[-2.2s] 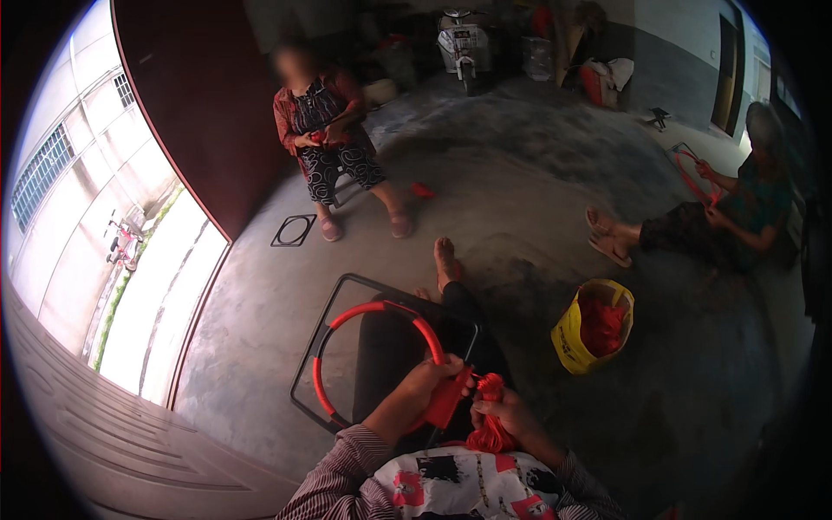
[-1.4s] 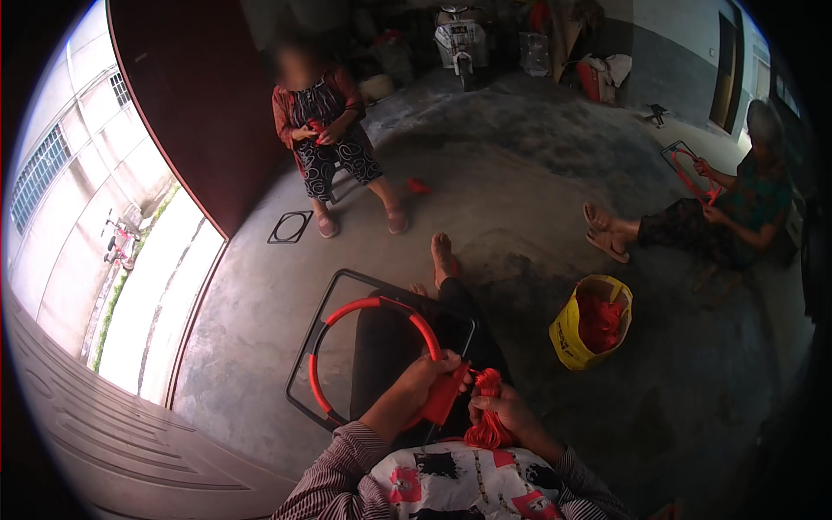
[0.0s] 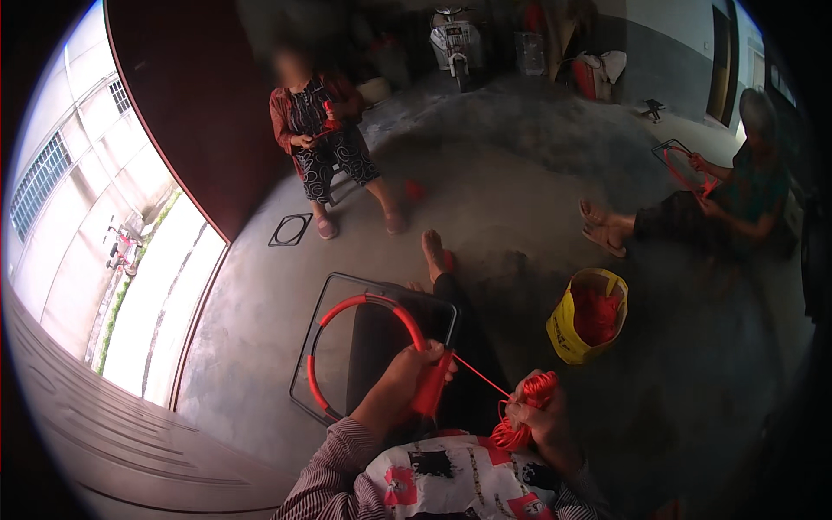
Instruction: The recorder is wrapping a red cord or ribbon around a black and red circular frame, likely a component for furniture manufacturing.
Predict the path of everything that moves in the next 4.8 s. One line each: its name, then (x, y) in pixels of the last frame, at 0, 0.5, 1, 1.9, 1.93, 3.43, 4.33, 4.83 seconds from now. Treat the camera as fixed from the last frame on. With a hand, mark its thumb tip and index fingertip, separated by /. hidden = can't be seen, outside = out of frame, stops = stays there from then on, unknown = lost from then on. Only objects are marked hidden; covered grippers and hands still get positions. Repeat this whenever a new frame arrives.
black metal frame with red-wrapped ring: (370, 356) (445, 284) (443, 337) (466, 334) (466, 334) (466, 334) (467, 350) (470, 346)
bundle of red cord: (524, 411) (597, 442) (537, 403) (511, 334) (506, 332) (574, 363) (478, 322) (481, 400)
left hand: (439, 346)/(446, 354) (506, 320)/(503, 329) (476, 327)/(476, 337) (463, 298)/(466, 309) (463, 297)/(468, 309) (484, 350)/(473, 321) (460, 313)/(464, 309) (482, 354)/(478, 339)
right hand: (514, 407)/(522, 399) (598, 451)/(611, 433) (529, 390)/(534, 385) (519, 338)/(514, 324) (512, 336)/(508, 322) (592, 353)/(569, 349) (478, 330)/(485, 309) (506, 402)/(504, 381)

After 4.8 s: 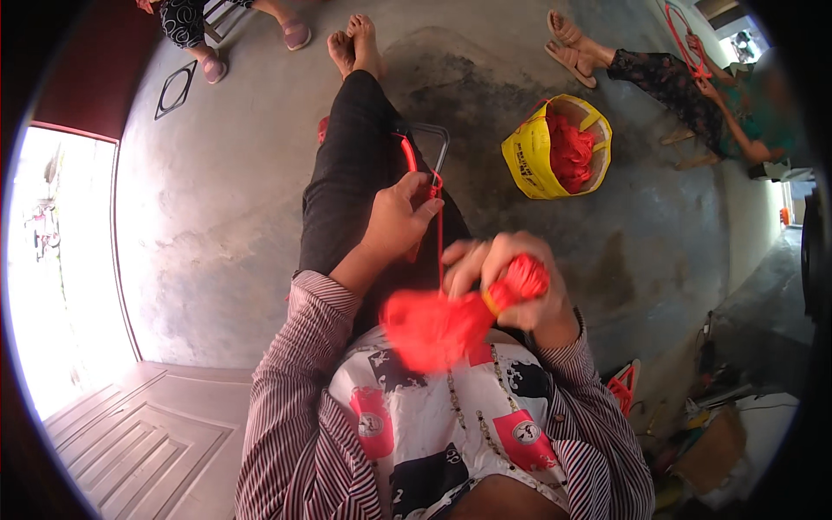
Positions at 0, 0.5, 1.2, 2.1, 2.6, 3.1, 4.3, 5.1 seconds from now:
bundle of red cord: (462, 312) (485, 353) (442, 181) (560, 254) (605, 255) (434, 194) (489, 209) (527, 256)
left hand: (439, 204)/(431, 183) (439, 196)/(434, 177) (409, 143)/(399, 144) (430, 158)/(430, 161) (421, 186)/(426, 173) (433, 192)/(442, 166) (424, 186)/(402, 153) (454, 165)/(447, 144)
right hand: (498, 316)/(494, 283) (515, 349)/(488, 314) (434, 173)/(434, 152) (601, 235)/(563, 233) (636, 235)/(615, 227) (499, 197)/(461, 186) (490, 193)/(484, 183) (538, 246)/(526, 232)

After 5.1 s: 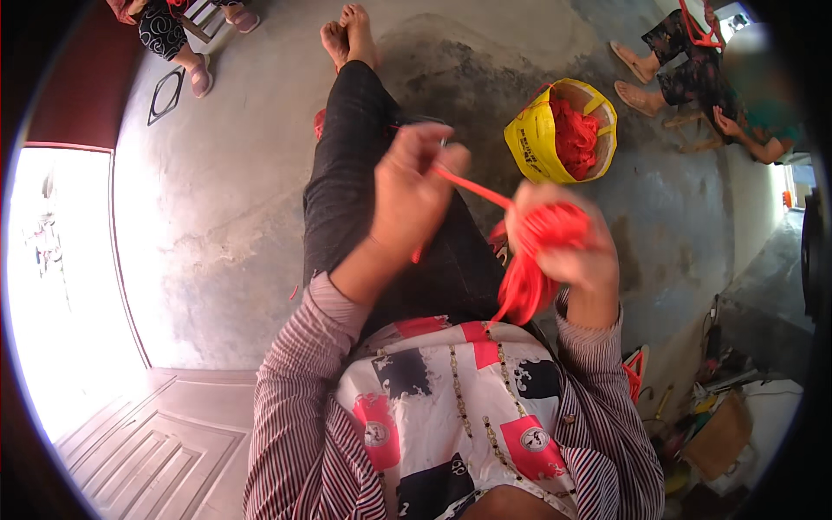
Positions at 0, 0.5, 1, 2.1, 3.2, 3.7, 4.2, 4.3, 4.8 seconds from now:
black metal frame with red-wrapped ring: (416, 192) (416, 192) (422, 188) (423, 190) (423, 201) (420, 194) (429, 189) stops
bundle of red cord: (539, 253) (426, 156) (605, 304) (438, 150) (557, 359) (439, 157) (527, 199) (576, 244) (579, 230)
left hand: (457, 157)/(449, 136) (402, 120)/(404, 136) (428, 155)/(432, 155) (418, 154)/(420, 126) (431, 158)/(432, 153) (411, 127)/(405, 134) (434, 143)/(439, 153) (436, 148)/(439, 157) (450, 181)/(443, 165)
right hand: (551, 244)/(538, 229) (437, 182)/(449, 150) (631, 271)/(605, 280) (446, 166)/(447, 131) (573, 360)/(565, 313) (440, 174)/(448, 150) (562, 203)/(539, 176) (603, 227)/(573, 214) (607, 223)/(582, 204)

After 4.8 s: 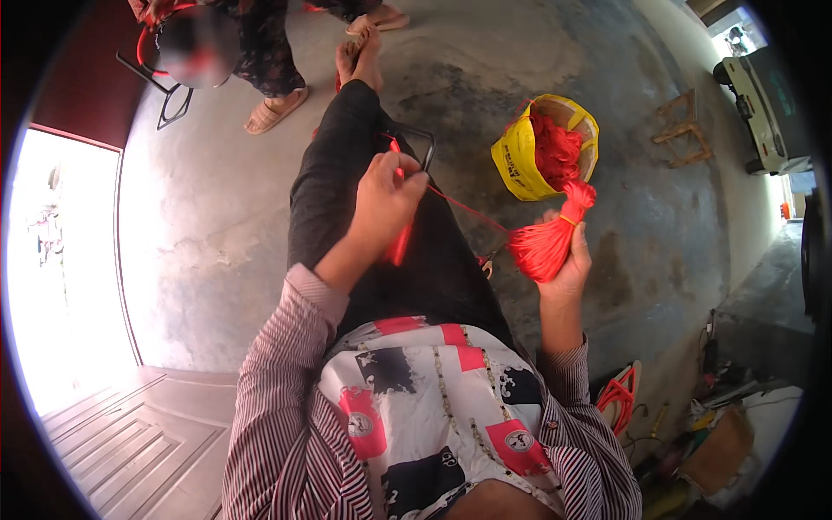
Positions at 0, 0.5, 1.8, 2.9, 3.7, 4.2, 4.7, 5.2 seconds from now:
bundle of red cord: (554, 234) (385, 157) (561, 369) (567, 255) (487, 265) (419, 157) (612, 244) (457, 252)
left hand: (425, 186)/(420, 171) (390, 158)/(402, 146) (438, 180)/(426, 158) (402, 150)/(406, 165) (458, 244)/(454, 222) (394, 159)/(409, 135) (417, 180)/(391, 151) (413, 180)/(391, 151)
right hand: (581, 225)/(557, 209) (470, 178)/(458, 151) (586, 372)/(579, 333) (619, 207)/(586, 196) (525, 232)/(495, 230) (433, 170)/(435, 144) (624, 235)/(618, 208) (431, 249)/(431, 237)

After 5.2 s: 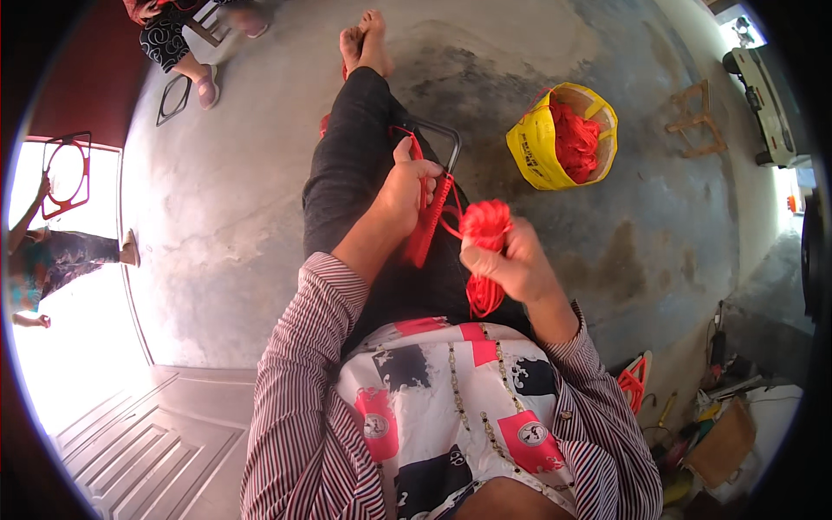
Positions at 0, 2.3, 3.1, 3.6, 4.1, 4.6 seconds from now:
black metal frame with red-wrapped ring: (428, 190) (408, 178) (428, 190) (428, 192) (418, 199) (418, 199)
bundle of red cord: (485, 253) (405, 138) (494, 353) (531, 447) (493, 252) (429, 158)
left hand: (433, 174)/(407, 142) (429, 145)/(434, 130) (431, 173)/(408, 141) (436, 166)/(412, 142) (418, 133)/(415, 130) (401, 127)/(406, 138)
right hand: (458, 251)/(457, 238) (507, 161)/(482, 149) (529, 356)/(534, 319) (581, 469)/(533, 380) (513, 256)/(528, 220) (446, 177)/(453, 147)

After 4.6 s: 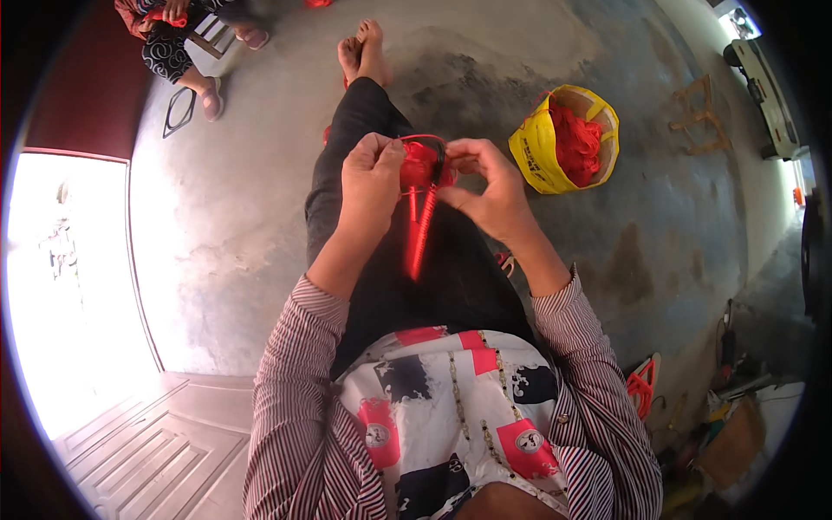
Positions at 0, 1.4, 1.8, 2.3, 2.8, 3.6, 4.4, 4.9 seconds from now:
bundle of red cord: (426, 169) (422, 189) (444, 162) (460, 363) (491, 197) (522, 202) (471, 191) (470, 203)
left hand: (398, 139)/(404, 150) (404, 170)/(420, 159) (414, 163)/(415, 142) (451, 198)/(443, 177) (408, 137)/(419, 139) (424, 153)/(431, 167) (438, 225)/(431, 203) (446, 229)/(437, 207)
right hand: (444, 188)/(450, 157) (514, 176)/(484, 169) (455, 178)/(460, 149) (462, 374)/(450, 333) (501, 202)/(501, 182) (596, 182)/(563, 168) (452, 169)/(451, 164) (445, 194)/(448, 196)

